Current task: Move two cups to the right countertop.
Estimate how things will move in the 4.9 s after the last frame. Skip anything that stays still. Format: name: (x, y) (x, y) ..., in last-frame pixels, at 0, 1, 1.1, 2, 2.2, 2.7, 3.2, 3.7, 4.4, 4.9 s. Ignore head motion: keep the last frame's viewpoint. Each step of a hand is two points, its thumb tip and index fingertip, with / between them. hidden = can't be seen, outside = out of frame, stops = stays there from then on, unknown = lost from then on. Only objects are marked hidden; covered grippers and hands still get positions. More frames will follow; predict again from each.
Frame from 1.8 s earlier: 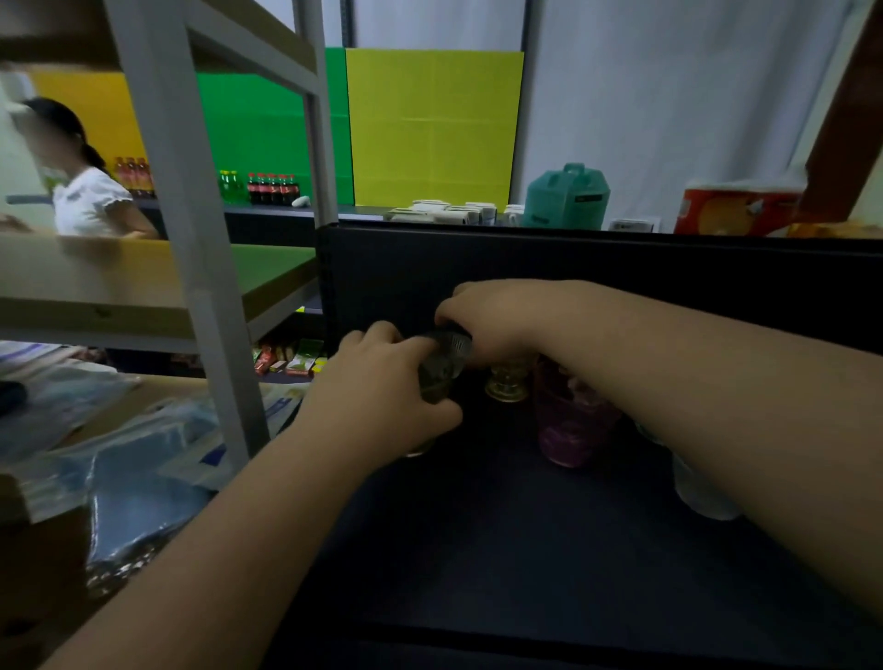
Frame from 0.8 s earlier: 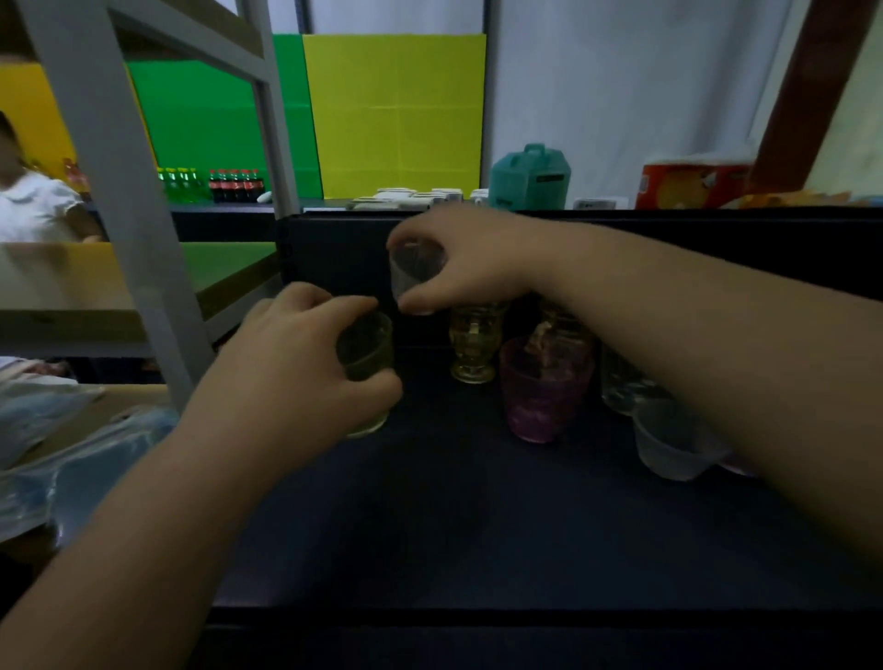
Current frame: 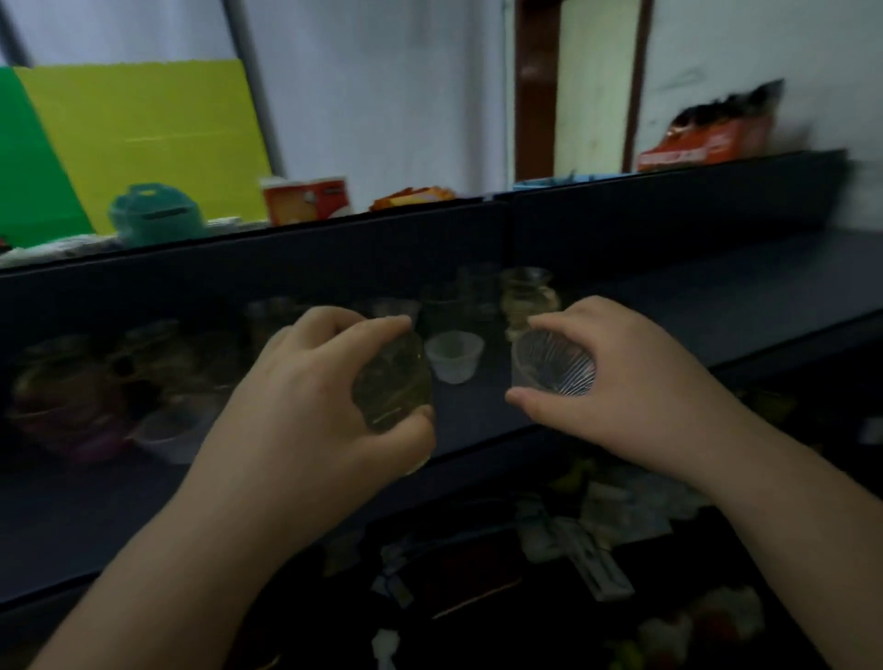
yellow-green tumbler: (395, 394) (771, 277) (793, 264) (736, 240) (709, 246) (705, 244) stops
small clear ribbed cup: (550, 366) (856, 281) (877, 268) (829, 226) (814, 223) (809, 216) (789, 228) (797, 228) stops
left hand: (436, 422)/(418, 312) (817, 286)/(776, 229) (843, 273)/(798, 219) (767, 232)/(732, 209) (736, 234)/(702, 216) (784, 224)/(753, 201) (833, 229)/(802, 208) (830, 239)/(789, 210) (803, 351)/(748, 292) (669, 441)/(578, 383)
right hand: (507, 398)/(518, 315) (837, 284)/(841, 248) (863, 273)/(862, 237) (831, 230)/(814, 208) (818, 226)/(800, 205) (815, 218)/(799, 201) (803, 234)/(785, 210) (864, 230)/(835, 197) (802, 313)/(754, 270) (654, 380)/(597, 327)

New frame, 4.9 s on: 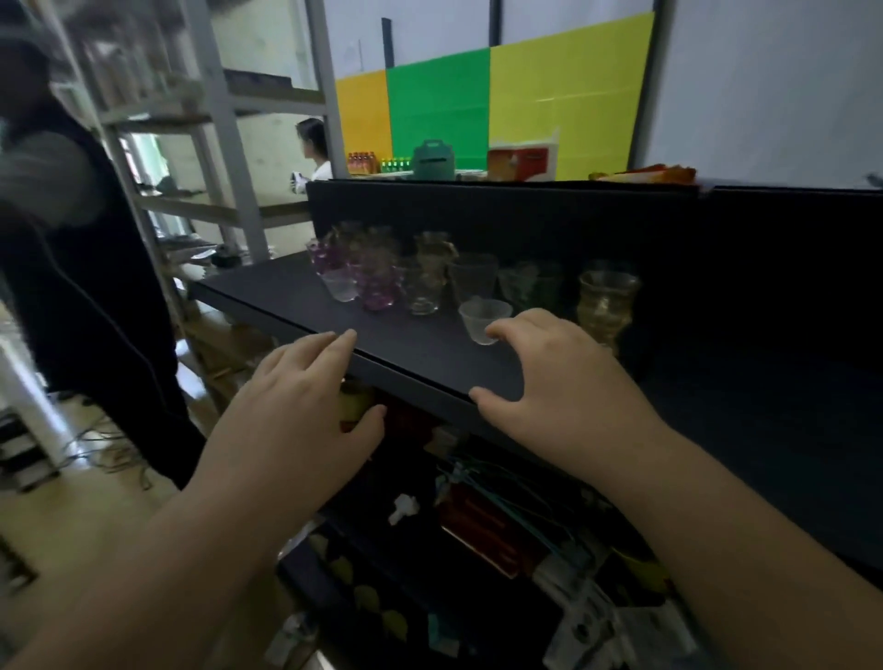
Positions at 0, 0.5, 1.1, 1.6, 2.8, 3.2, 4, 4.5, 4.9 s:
pink tumbler: (326, 257) (326, 257) (326, 257) (329, 251) (271, 248) (260, 249) (554, 395) outside outside
amber footed glass mug: (348, 238) (348, 238) (348, 238) (348, 238) (316, 209) (326, 221) (751, 543) outside outside
left hand: (387, 405)/(355, 317) (305, 322)/(287, 269) (283, 250)/(282, 222) (325, 256)/(334, 238) (266, 246)/(276, 216) (238, 248)/(279, 213) (516, 441)/(613, 321) outside outside
right hand: (466, 382)/(480, 319) (350, 315)/(364, 277) (299, 253)/(316, 227) (322, 227)/(339, 208) (290, 193)/(322, 174) (292, 194)/(333, 169) (650, 438)/(865, 405) outside outside

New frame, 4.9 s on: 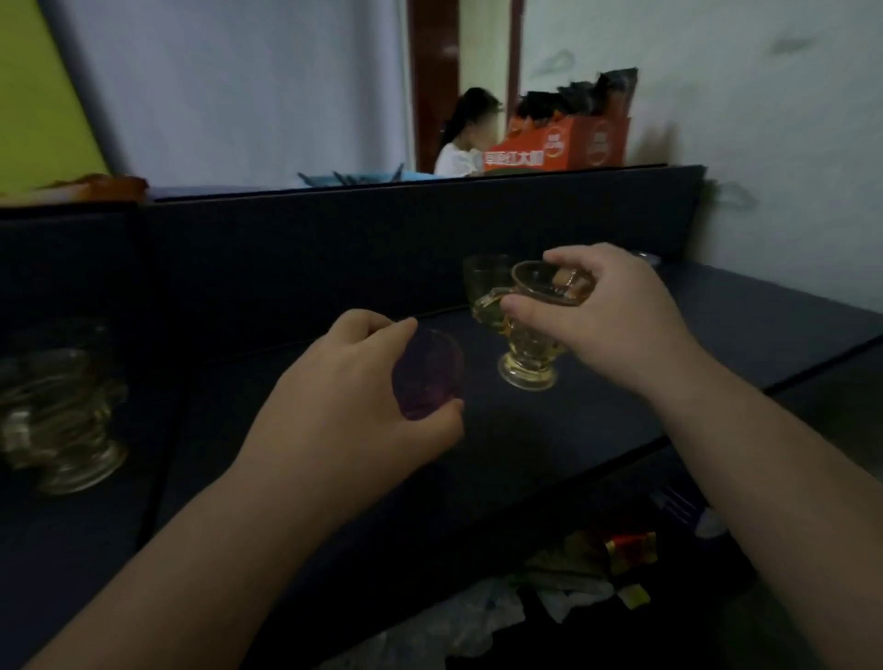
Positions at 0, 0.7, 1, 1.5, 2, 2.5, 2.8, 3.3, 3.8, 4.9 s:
pink tumbler: (428, 376) (373, 375) (357, 364) (531, 303) (564, 273) (559, 274) stops
amber footed glass mug: (538, 326) (330, 315) (319, 308) stops
left hand: (472, 411)/(425, 306) (439, 381)/(361, 303) (424, 368)/(345, 301) (589, 297)/(535, 238) (612, 267)/(572, 246) (599, 263)/(557, 238) (538, 304)/(498, 239) (239, 529)/(152, 413) outside outside
right hand: (502, 301)/(538, 250) (303, 306)/(325, 258) (301, 316)/(318, 262) (589, 283)/(580, 243) (701, 307)/(687, 269) (684, 310)/(673, 264) (613, 315)/(598, 259) (390, 437)/(357, 354) outside outside

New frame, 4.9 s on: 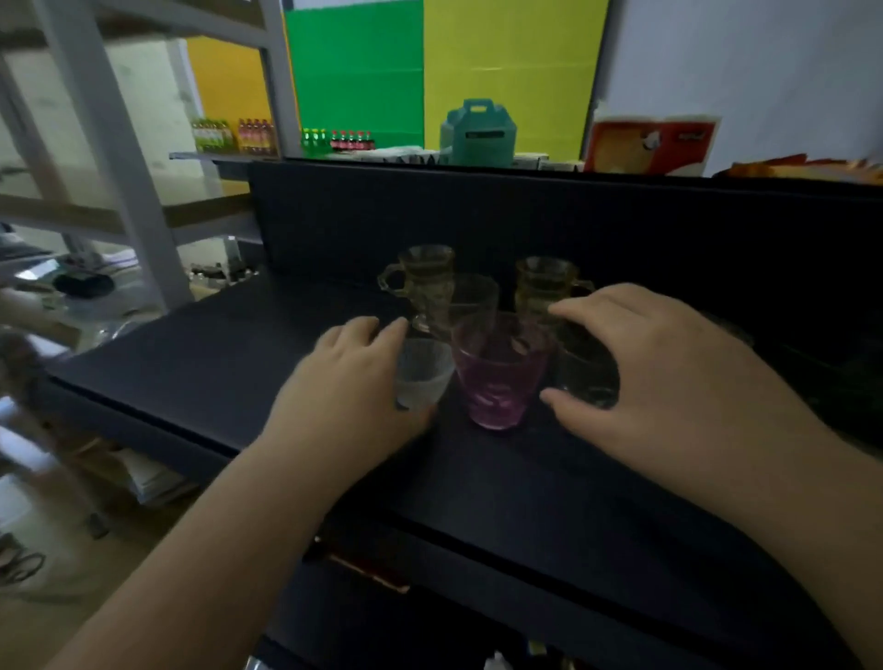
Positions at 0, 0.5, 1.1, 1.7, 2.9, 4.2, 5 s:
small clear ribbed cup: (422, 373) (377, 354) (318, 323) (288, 307) outside outside hidden
amber footed glass mug: (428, 285) (428, 285) (425, 296) (368, 209) hidden outside outside
left hand: (445, 393)/(405, 300) (395, 370)/(398, 312) (343, 344)/(346, 266) (317, 332)/(316, 252) outside outside unknown
right hand: (540, 397)/(541, 308) (432, 307)/(469, 236) (393, 294)/(414, 248) (323, 191)/(376, 145) unknown

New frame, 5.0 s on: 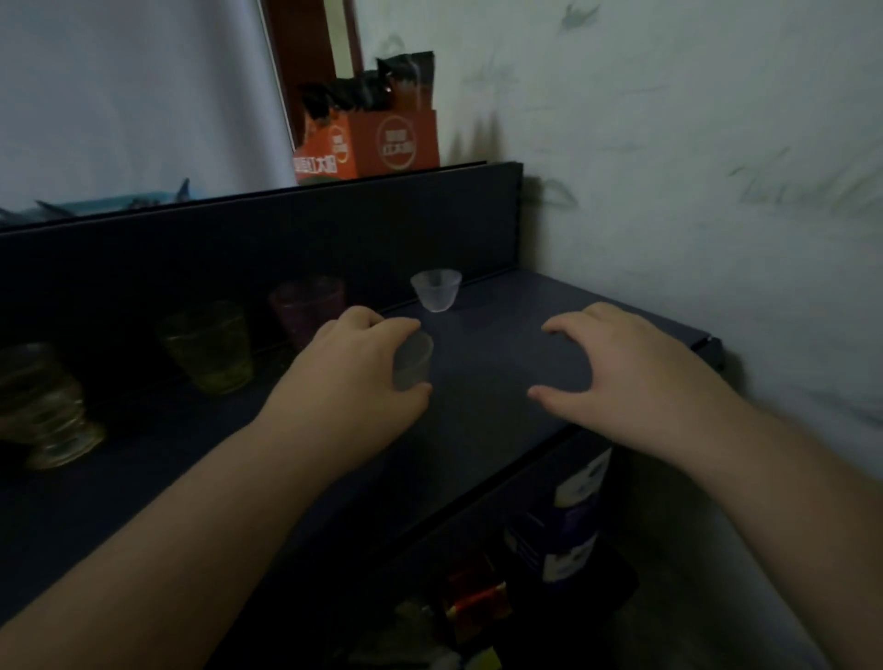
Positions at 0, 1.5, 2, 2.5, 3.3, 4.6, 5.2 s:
small clear ribbed cup: (411, 359) (491, 306) stops
left hand: (437, 382)/(423, 306) (159, 532)/outside unknown
right hand: (525, 392)/(537, 323) (260, 471)/(264, 390) outside unknown

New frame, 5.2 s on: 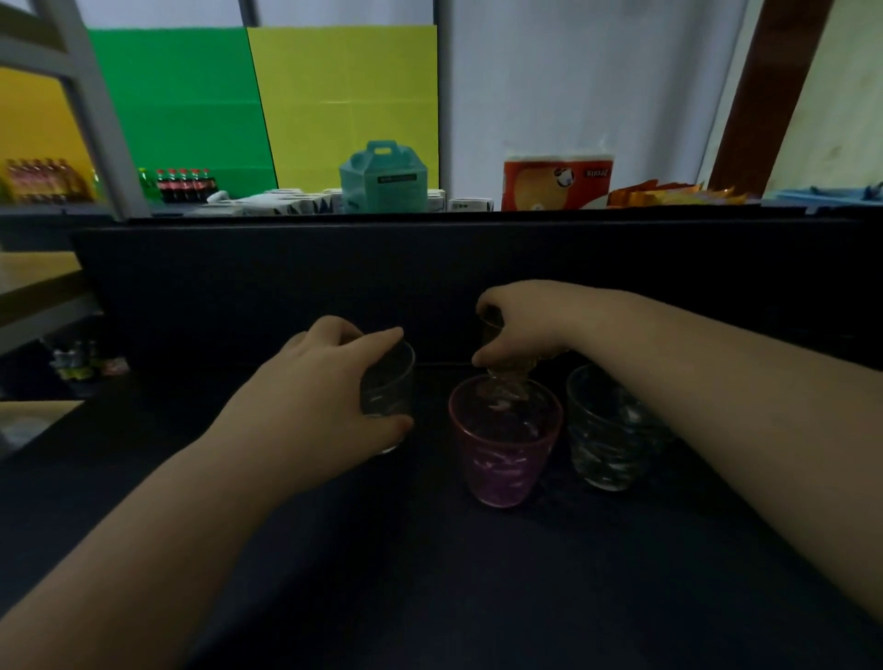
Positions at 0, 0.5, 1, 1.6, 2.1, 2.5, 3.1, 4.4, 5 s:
clear glass tumbler: (388, 394) (373, 415) outside outside outside outside outside outside hidden
amber footed glass mug: (508, 348) (537, 311) outside outside outside outside outside stops
left hand: (415, 422)/(401, 314) (408, 447)/(388, 321) outside/(789, 414) outside outside outside outside outside outside
right hand: (472, 359)/(477, 308) (495, 298)/(515, 257) outside outside outside outside outside outside outside

